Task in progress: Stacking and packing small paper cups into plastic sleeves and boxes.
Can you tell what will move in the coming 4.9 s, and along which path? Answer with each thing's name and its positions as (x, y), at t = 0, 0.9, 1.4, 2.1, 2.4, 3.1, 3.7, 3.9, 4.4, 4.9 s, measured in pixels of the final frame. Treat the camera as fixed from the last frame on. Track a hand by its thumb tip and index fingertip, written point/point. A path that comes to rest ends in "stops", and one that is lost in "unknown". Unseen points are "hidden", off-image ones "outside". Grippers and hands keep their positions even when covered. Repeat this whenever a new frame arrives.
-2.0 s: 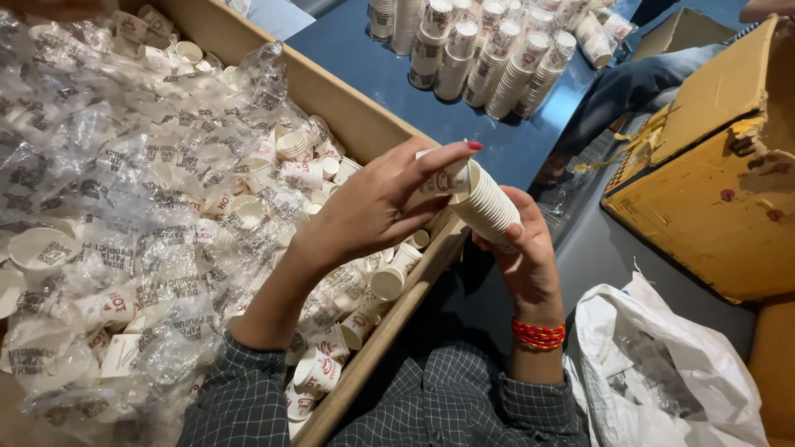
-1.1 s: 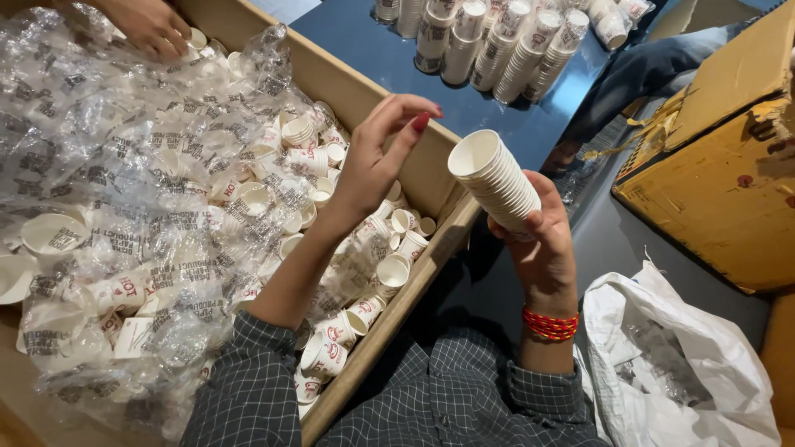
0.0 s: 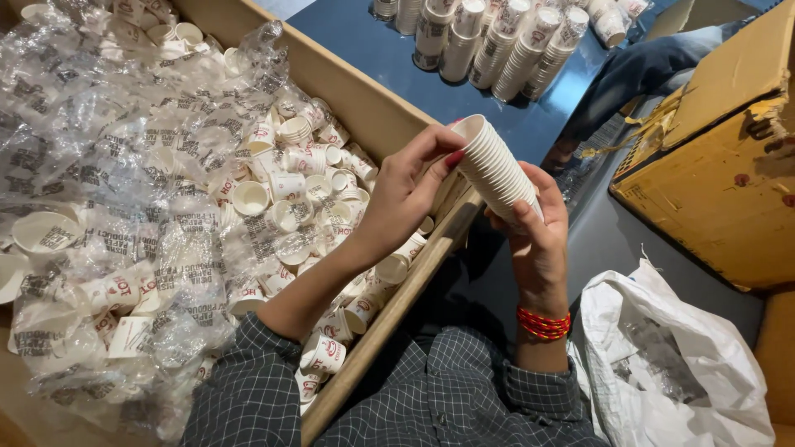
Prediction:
tall stack of white paper cups: (497, 171) (572, 158) (529, 145) stops
small bunch of nested paper cups: hidden hidden hidden (336, 152) (384, 153) (595, 146) (552, 129) hidden hidden hidden
white paper cup with red print: hidden hidden hidden hidden hidden hidden hidden hidden (524, 186) (543, 128)
left hand: (455, 158)/(465, 148) (395, 110)/(400, 98) (380, 198)/(386, 185) (359, 177)/(363, 174) (379, 124)/(375, 123) (454, 166)/(460, 144) (389, 212)/(397, 200) (381, 196)/(383, 194) (502, 220)/(507, 189) (505, 264)/(507, 249)
right hand: (518, 203)/(519, 166) (560, 153)/(637, 143) (505, 179)/(569, 145) (560, 178)/(599, 155) (536, 189)/(580, 157) (562, 138)/(612, 129) (520, 132)/(540, 125) (507, 153)/(532, 143) (518, 187)/(540, 169) (513, 128)/(535, 122)

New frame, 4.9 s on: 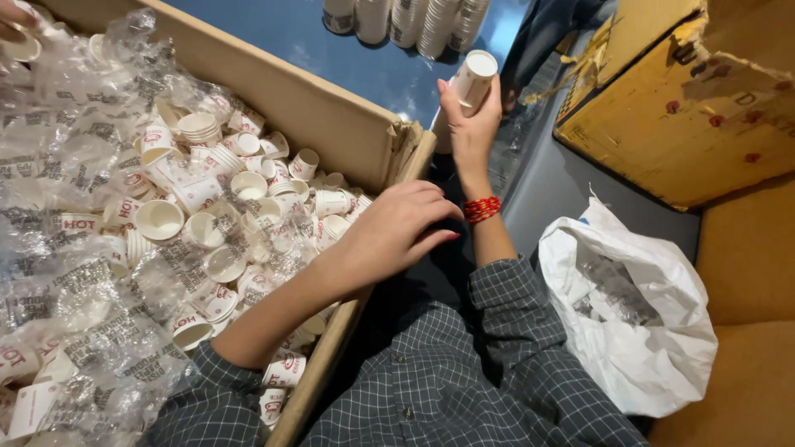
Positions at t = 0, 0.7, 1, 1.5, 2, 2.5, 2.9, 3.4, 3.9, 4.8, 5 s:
tall stack of white paper cups: (458, 102) (458, 102) (458, 102) (458, 102) (458, 102) (458, 102) (458, 102) (458, 102) (458, 102) (463, 92) (475, 86)
clear plastic sleeve: hidden hidden hidden (601, 296) (509, 217) (457, 263) (433, 283) (446, 136) (497, 91) (464, 89) (476, 83)
left hand: (454, 236)/(453, 219) (455, 227)/(459, 213) (433, 220)/(439, 206) (437, 221)/(443, 206) (479, 239)/(482, 153) (458, 213)/(461, 201) (446, 225)/(449, 222) (474, 110)/(472, 119) (455, 45)/(448, 62) (434, 114)/(428, 108) (441, 110)/(436, 101)
right hand: (442, 83)/(464, 74) (592, 246)/(599, 238) (592, 321)/(607, 312) (603, 302)/(617, 295) (592, 275)/(586, 239) (528, 269)/(519, 257) (470, 218)/(470, 213) (536, 136)/(506, 106) (503, 72)/(505, 60) (462, 138)/(467, 131) (467, 145)/(472, 132)

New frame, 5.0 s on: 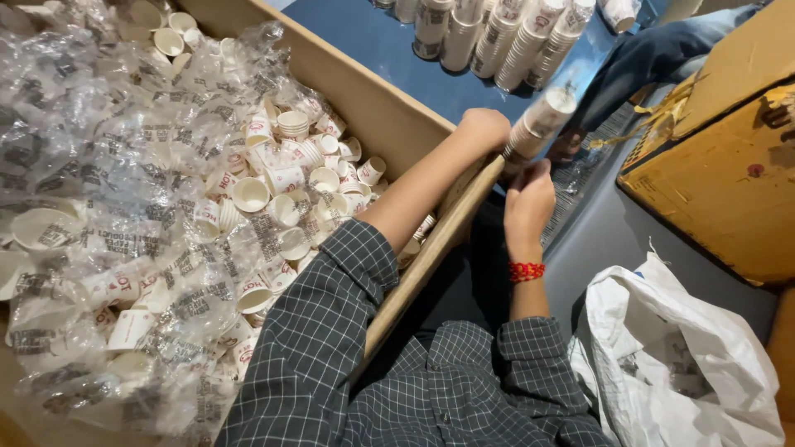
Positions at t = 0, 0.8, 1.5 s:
tall stack of white paper cups: (537, 127) (504, 290) (541, 276)
clear plastic sleeve: (538, 124) (494, 303) (536, 282)
left hand: (499, 145)/(495, 137) (557, 191)/(562, 174) (549, 170)/(549, 134)
right hand: (523, 179)/(530, 168) (578, 224)/(551, 199) (610, 235)/(583, 227)

